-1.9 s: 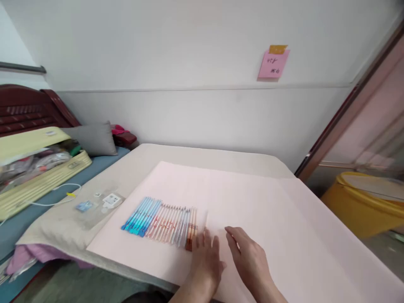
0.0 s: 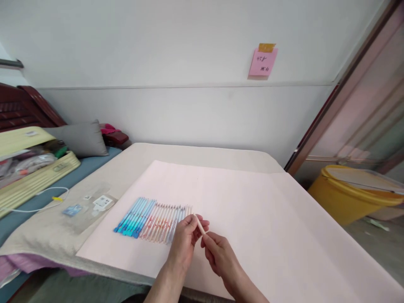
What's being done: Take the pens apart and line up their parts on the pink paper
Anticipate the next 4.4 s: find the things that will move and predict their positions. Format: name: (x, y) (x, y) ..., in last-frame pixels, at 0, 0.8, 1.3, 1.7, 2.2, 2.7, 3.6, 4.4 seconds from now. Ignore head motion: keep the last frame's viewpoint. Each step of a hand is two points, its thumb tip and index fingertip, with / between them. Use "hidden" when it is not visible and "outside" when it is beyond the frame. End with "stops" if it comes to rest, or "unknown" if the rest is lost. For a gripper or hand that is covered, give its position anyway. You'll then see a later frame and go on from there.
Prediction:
left hand: (196, 216)/(202, 218) (204, 221)/(208, 219) (203, 221)/(205, 222) (202, 220)/(202, 224) (199, 219)/(198, 226) (199, 219)/(199, 221) (183, 213)/(183, 220) (201, 221)/(200, 224)
right hand: (205, 232)/(205, 248) (210, 228)/(210, 244) (204, 235)/(205, 247) (205, 238)/(208, 247) (207, 235)/(206, 247) (207, 236)/(210, 248) (213, 239)/(207, 241) (210, 236)/(206, 240)

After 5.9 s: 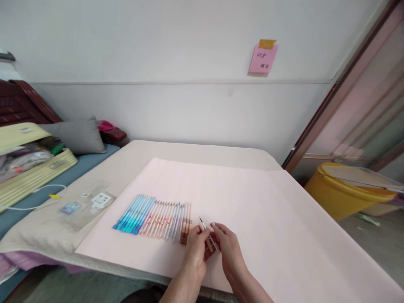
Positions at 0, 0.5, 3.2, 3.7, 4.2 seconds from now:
cream and brown pen: (210, 236) (210, 236) (260, 179) stops
right hand: (213, 225)/(210, 227) (210, 231)/(204, 224) (265, 174)/(264, 174) (261, 181)/(256, 178) (241, 218)/(235, 211)

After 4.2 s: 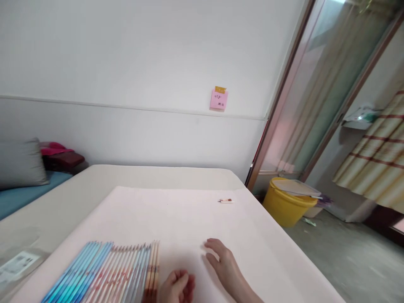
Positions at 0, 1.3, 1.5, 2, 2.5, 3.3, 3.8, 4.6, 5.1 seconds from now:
cream and brown pen: (157, 271) (160, 258) (170, 257) (174, 261) (174, 264) (169, 265) (175, 268) stops
left hand: (186, 269)/(181, 270) (170, 288)/(175, 276) (173, 286)/(178, 272) (167, 271)/(166, 264) (167, 274)/(165, 268) (161, 262)/(163, 257) (167, 265)/(173, 260) stops
right hand: (209, 253)/(203, 246) (193, 290)/(186, 296) (193, 290)/(184, 293) (183, 295)/(175, 294) (183, 285)/(180, 290) (175, 275)/(170, 294) (177, 277)/(174, 298) (174, 281)/(175, 300) (175, 282)/(178, 300)

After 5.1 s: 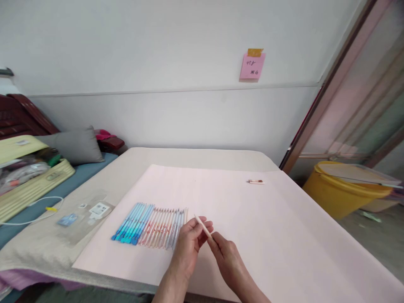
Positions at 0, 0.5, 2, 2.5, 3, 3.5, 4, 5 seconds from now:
left hand: (202, 222)/(206, 219) (199, 221)/(198, 227) (183, 215)/(182, 222) (185, 216)/(183, 221) (182, 216)/(181, 221) (184, 217)/(182, 223) (183, 217)/(181, 222) (186, 218)/(185, 224)
right hand: (210, 236)/(213, 250) (209, 239)/(212, 250) (219, 241)/(218, 251) (221, 243)/(217, 246) (224, 240)/(223, 249) (222, 242)/(221, 251) (223, 242)/(223, 252) (221, 243)/(218, 251)

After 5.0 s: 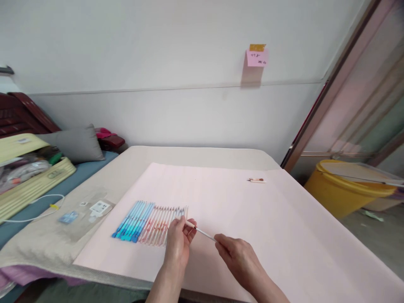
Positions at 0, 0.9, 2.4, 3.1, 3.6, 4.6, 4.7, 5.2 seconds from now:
cream and brown pen: (203, 232) (203, 232) (206, 234) (215, 242) (218, 246) (216, 242) (215, 241) (200, 230)
left hand: (186, 216)/(185, 222) (185, 216)/(183, 221) (208, 230)/(206, 233) (216, 235)/(217, 237) (222, 237)/(223, 240) (218, 232)/(221, 239) (216, 230)/(219, 237) (202, 224)/(202, 225)
right hand: (221, 241)/(218, 249) (223, 242)/(219, 249) (213, 243)/(209, 246) (222, 232)/(222, 239) (217, 234)/(220, 240) (216, 232)/(210, 225) (218, 228)/(210, 227) (215, 236)/(211, 229)

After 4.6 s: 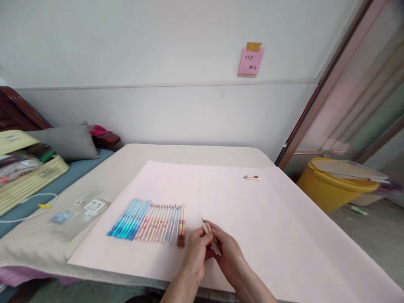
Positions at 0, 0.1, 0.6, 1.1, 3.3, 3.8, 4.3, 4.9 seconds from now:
cream and brown pen: (211, 237) (211, 236) (196, 226) (197, 228) (254, 181) stops
left hand: (214, 228)/(217, 234) (211, 226)/(214, 233) (199, 221)/(198, 222) (202, 223)/(202, 225) unknown
right hand: (212, 228)/(206, 222) (213, 224)/(206, 224) (211, 231)/(207, 225) (207, 231)/(205, 225) (263, 180)/(265, 178) (262, 179)/(266, 178) (251, 201)/(252, 196) (208, 222)/(207, 214)

